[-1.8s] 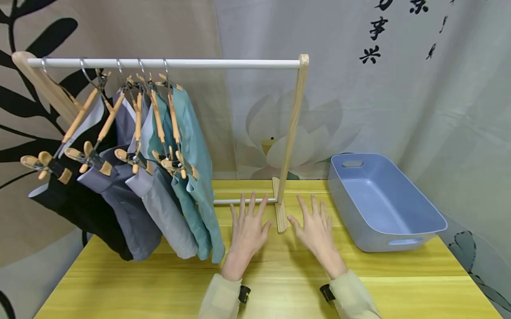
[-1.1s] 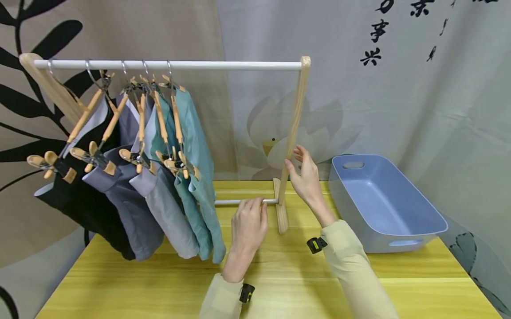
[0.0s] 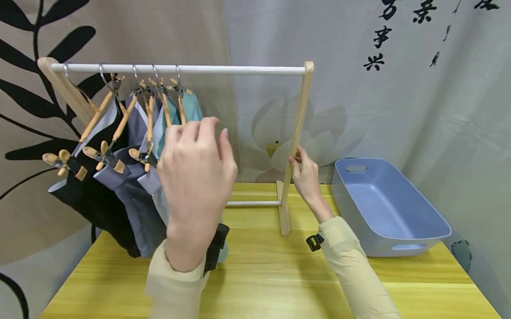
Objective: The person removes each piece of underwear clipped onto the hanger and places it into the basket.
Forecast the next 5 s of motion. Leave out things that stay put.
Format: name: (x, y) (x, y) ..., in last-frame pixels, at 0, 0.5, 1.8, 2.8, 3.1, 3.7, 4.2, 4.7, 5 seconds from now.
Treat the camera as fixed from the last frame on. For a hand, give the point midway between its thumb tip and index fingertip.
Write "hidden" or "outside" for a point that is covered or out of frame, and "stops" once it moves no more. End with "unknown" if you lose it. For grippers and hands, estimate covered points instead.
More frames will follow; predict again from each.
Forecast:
wooden clip hanger: (181, 110) (182, 116) (187, 117) (196, 101) (198, 98) (207, 100) (219, 109) (230, 123) (236, 143)
teal underwear: (193, 108) (205, 173) (215, 187) (219, 165) (222, 165) (229, 161) (235, 170) (243, 184) (247, 202)
left hand: (215, 126) (171, 99) (183, 131) (193, 125) (197, 119) (204, 115) (216, 126) (224, 146) (230, 162)

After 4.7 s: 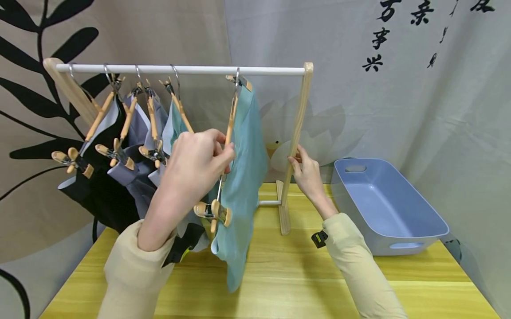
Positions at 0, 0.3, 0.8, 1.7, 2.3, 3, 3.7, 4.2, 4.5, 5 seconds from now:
wooden clip hanger: (232, 122) (237, 142) (249, 164) (263, 184) (279, 199) (282, 199) (284, 197) stops
teal underwear: (244, 182) (247, 199) (251, 217) (254, 235) (269, 243) (275, 240) (281, 236) stops
left hand: (226, 145) (231, 160) (238, 184) (248, 207) (263, 214) (260, 218) (252, 211) stops
right hand: (286, 151) (287, 154) (296, 157) (313, 148) (317, 153) (332, 158) (340, 167) (346, 172) (349, 173) (351, 172)

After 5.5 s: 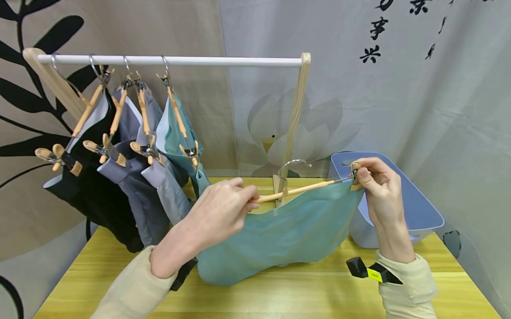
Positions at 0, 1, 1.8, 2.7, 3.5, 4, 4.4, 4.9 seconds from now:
wooden clip hanger: (285, 193) (287, 193) (285, 195) (292, 204) (300, 201) (307, 199) stops
teal underwear: (279, 234) (280, 240) (235, 266) (232, 267) (232, 263) (234, 260) stops
left hand: (252, 205) (255, 206) (252, 207) (259, 211) (240, 200) (230, 199) stops
right hand: (350, 166) (356, 164) (346, 160) (285, 206) (294, 204) (300, 201) stops

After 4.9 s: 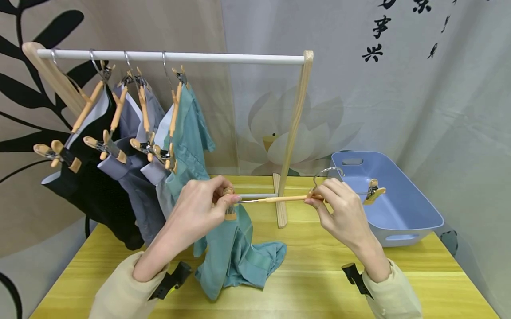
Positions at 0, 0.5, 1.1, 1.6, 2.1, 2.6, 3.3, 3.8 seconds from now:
teal underwear: (235, 257) (235, 257) (235, 257) (234, 257) (234, 257) (234, 257) (237, 279) (237, 279)
left hand: (231, 197) (233, 196) (231, 196) (230, 196) (228, 195) (228, 195) (229, 196) (236, 186)

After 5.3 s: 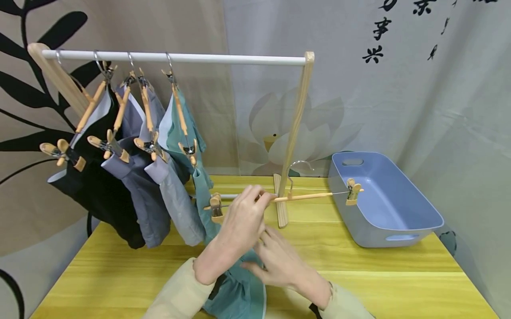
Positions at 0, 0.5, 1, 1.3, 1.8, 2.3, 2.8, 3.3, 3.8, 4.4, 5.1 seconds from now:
wooden clip hanger: (290, 198) (290, 196) (286, 193) (284, 190) (281, 189) (280, 190) (280, 191) (278, 187) (270, 178) (251, 163) (234, 152)
teal underwear: (240, 291) (244, 281) (255, 265) (295, 226) (375, 173) (377, 194) (376, 215) stops
left hand: (264, 201) (266, 199) (265, 197) (263, 195) (260, 194) (259, 195) (258, 196) (256, 193) (248, 185) (229, 171) (213, 163)
right hand: (236, 250) (232, 270) (265, 251) (305, 215) (391, 161) (394, 177) (372, 188) (322, 165) (288, 151) stops

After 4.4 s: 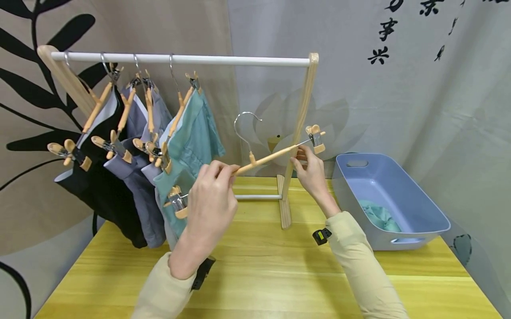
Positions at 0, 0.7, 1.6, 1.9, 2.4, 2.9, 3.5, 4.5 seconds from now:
wooden clip hanger: (254, 164) (237, 153) (239, 134) (247, 133) (261, 122) (272, 112) (281, 104) (277, 105)
left hand: (232, 172) (216, 163) (218, 149) (228, 149) (245, 141) (259, 128) (268, 121) (276, 123)

